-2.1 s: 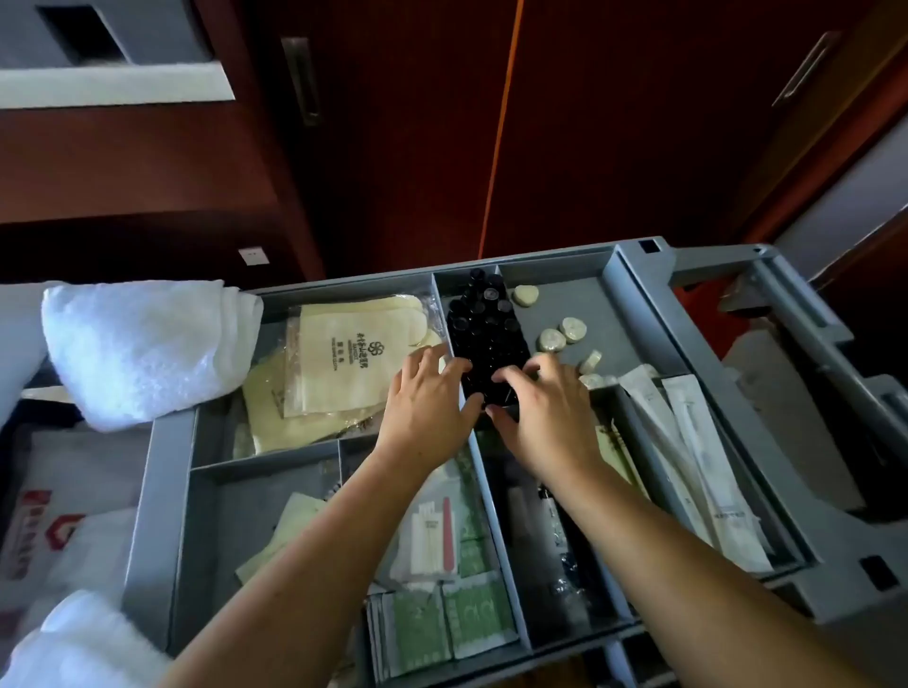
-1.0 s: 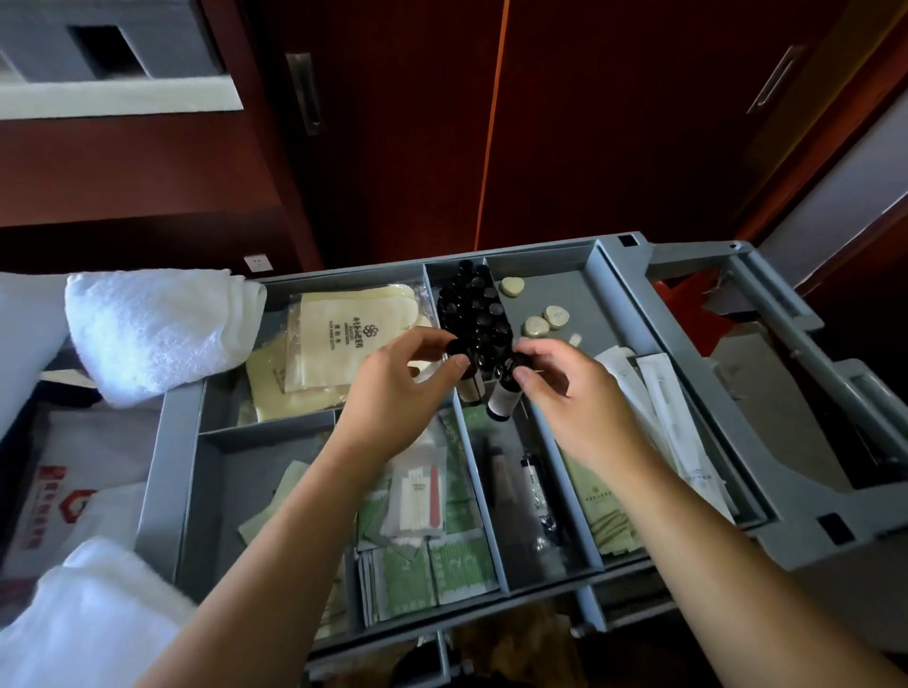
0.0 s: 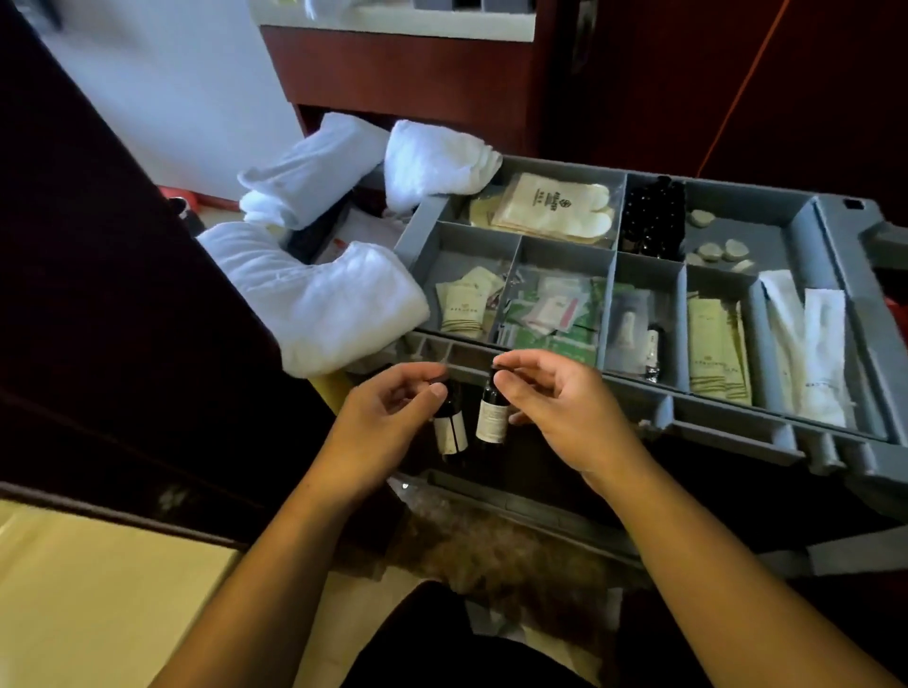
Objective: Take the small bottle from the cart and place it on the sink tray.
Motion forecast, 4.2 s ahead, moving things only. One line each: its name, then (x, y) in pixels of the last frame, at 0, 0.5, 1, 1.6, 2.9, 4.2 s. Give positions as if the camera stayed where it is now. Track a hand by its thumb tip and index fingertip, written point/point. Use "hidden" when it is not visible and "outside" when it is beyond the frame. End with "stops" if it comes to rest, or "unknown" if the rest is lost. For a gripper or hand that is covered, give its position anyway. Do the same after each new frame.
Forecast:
small dark bottle with white label: (448, 423) (223, 593) outside outside outside outside
small dark bottle with white label: (494, 410) (267, 565) outside outside outside outside
left hand: (440, 385)/(448, 367) (222, 547)/(232, 533) outside outside outside outside
right hand: (499, 376)/(495, 363) (253, 529)/(253, 509) outside outside outside outside

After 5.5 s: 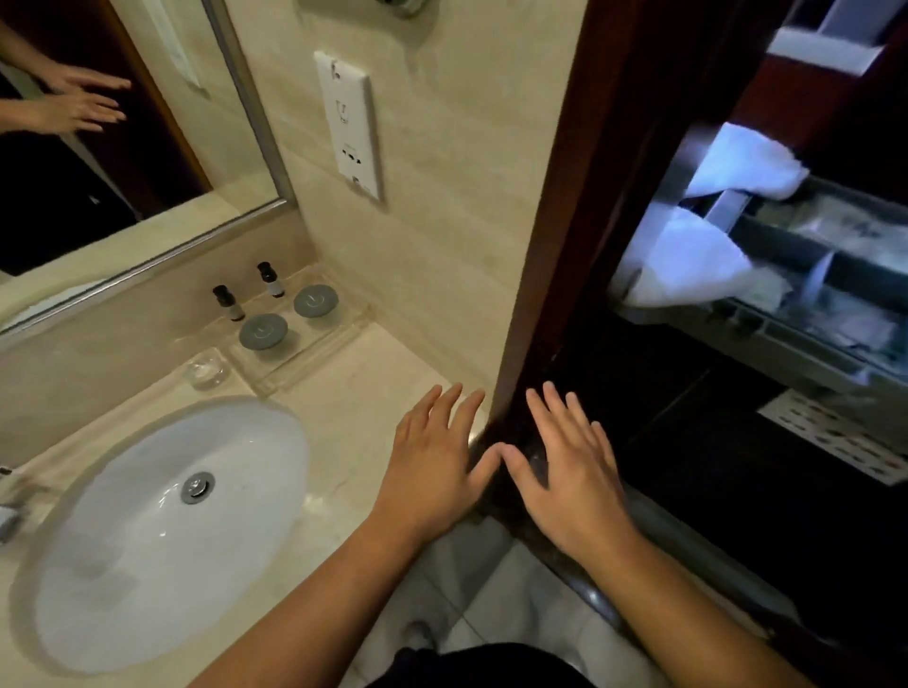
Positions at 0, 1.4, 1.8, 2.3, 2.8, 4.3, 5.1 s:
small dark bottle with white label: hidden hidden hidden hidden hidden (885, 441) (511, 415)
small dark bottle with cream label: hidden hidden hidden hidden hidden outside (557, 420)
left hand: (501, 442)/(477, 388) outside outside outside outside outside (511, 394)/(516, 378)
right hand: (506, 441)/(532, 383) outside outside outside outside outside (560, 401)/(554, 381)

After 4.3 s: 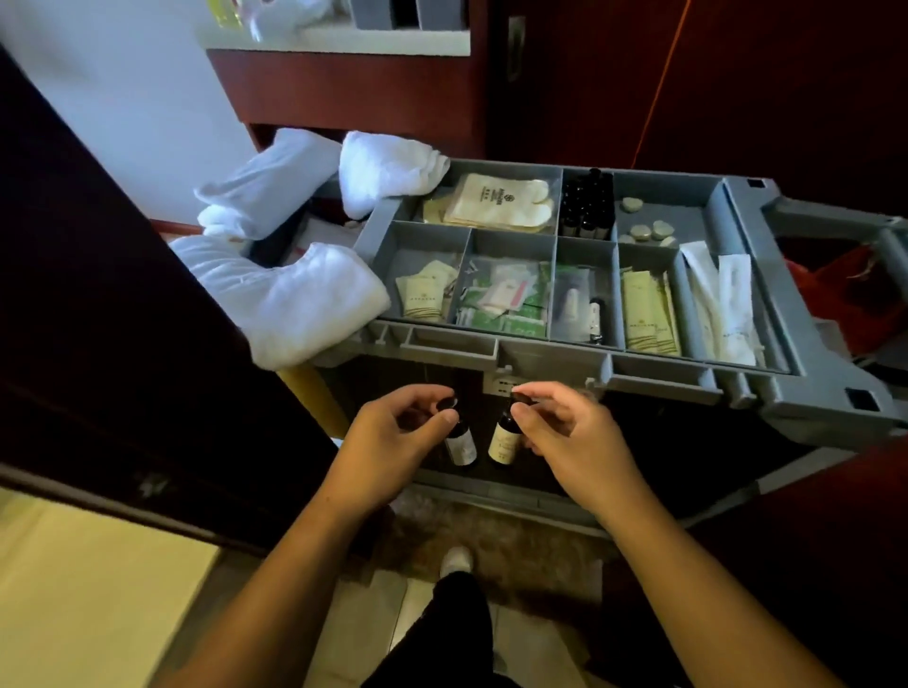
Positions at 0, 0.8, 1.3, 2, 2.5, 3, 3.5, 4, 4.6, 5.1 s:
small dark bottle with white label: (457, 434) (54, 626) outside outside outside outside outside stops
small dark bottle with cream label: (506, 434) (100, 610) outside outside outside outside outside outside outside outside
left hand: (451, 412)/(454, 388) outside outside outside outside outside outside outside outside outside
right hand: (514, 406)/(512, 391) (70, 596)/(57, 573) outside outside outside outside outside outside outside outside

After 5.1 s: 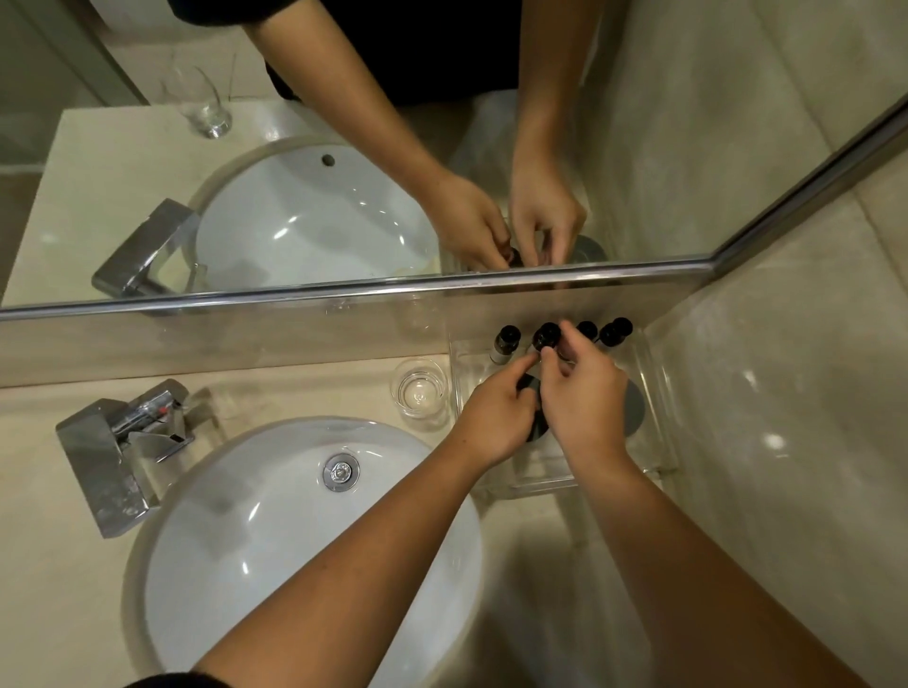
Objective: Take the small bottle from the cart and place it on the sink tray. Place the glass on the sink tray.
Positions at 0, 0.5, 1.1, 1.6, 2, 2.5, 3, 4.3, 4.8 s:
clear drinking glass: hidden hidden outside outside outside outside outside (634, 406) (627, 397)
left hand: (525, 390)/(541, 348) (522, 399)/(530, 362) (299, 656)/(288, 559) outside outside outside outside (617, 436)/(605, 369) (618, 425)/(602, 369)
right hand: (550, 349)/(567, 317) (552, 367)/(564, 325) (332, 617)/(356, 505) outside outside outside outside (614, 418)/(653, 376) (607, 416)/(644, 369)

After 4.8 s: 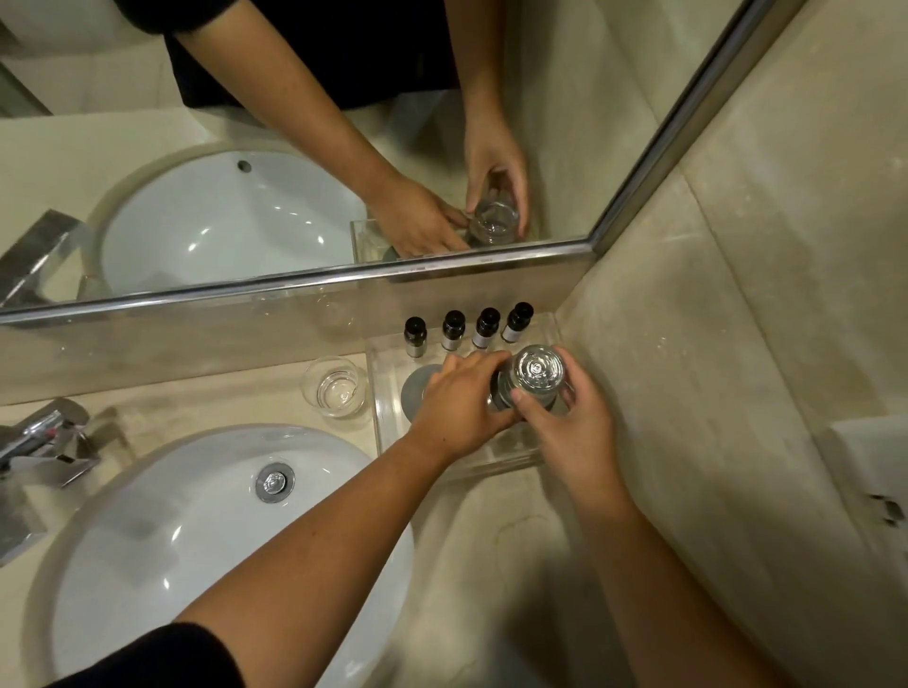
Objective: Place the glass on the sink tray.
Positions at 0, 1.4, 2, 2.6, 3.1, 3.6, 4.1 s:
clear drinking glass: (336, 389) (334, 387) (318, 426) (412, 464) (446, 446) (441, 392) (435, 390)
left hand: (526, 406)/(511, 354) (357, 410)/(304, 361) (319, 435)/(283, 406) (375, 459)/(396, 469) (399, 467)/(374, 411) (432, 435)/(413, 361) (426, 422)/(413, 373)
right hand: (513, 397)/(545, 350) (422, 478)/(449, 415) (421, 516)/(454, 445) (411, 518)/(439, 454) (437, 470)/(478, 413) (421, 415)/(462, 358) (415, 412)/(446, 354)

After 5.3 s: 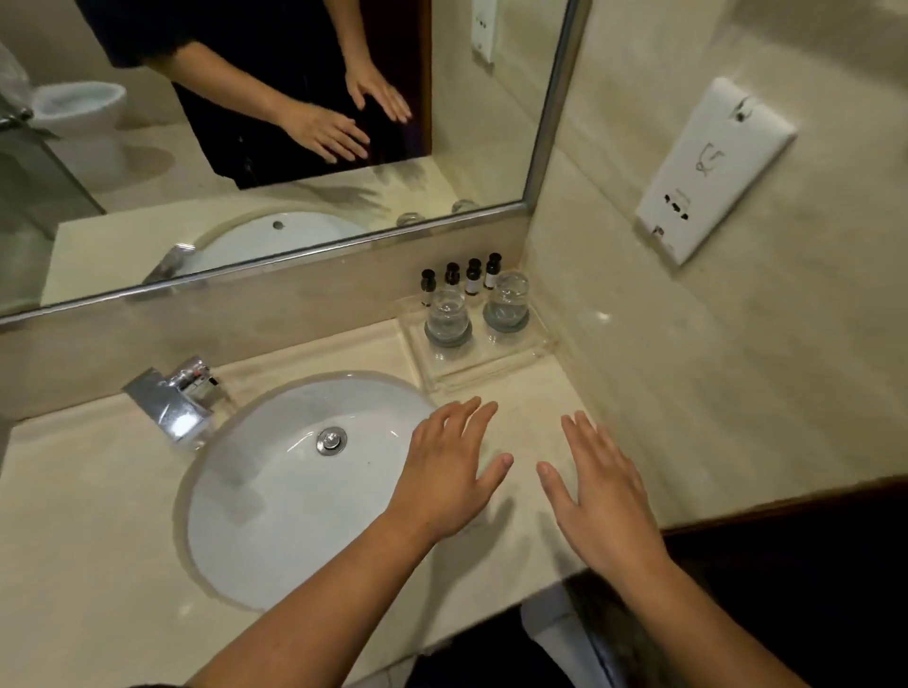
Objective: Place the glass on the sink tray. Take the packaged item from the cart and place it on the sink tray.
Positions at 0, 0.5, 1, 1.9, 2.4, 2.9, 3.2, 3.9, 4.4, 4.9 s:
left hand: (506, 451)/(489, 400) (644, 571)/(625, 495) outside/(907, 683) outside outside outside outside outside outside outside
right hand: (545, 462)/(568, 412) (668, 603)/(695, 538) outside outside outside outside outside outside outside unknown

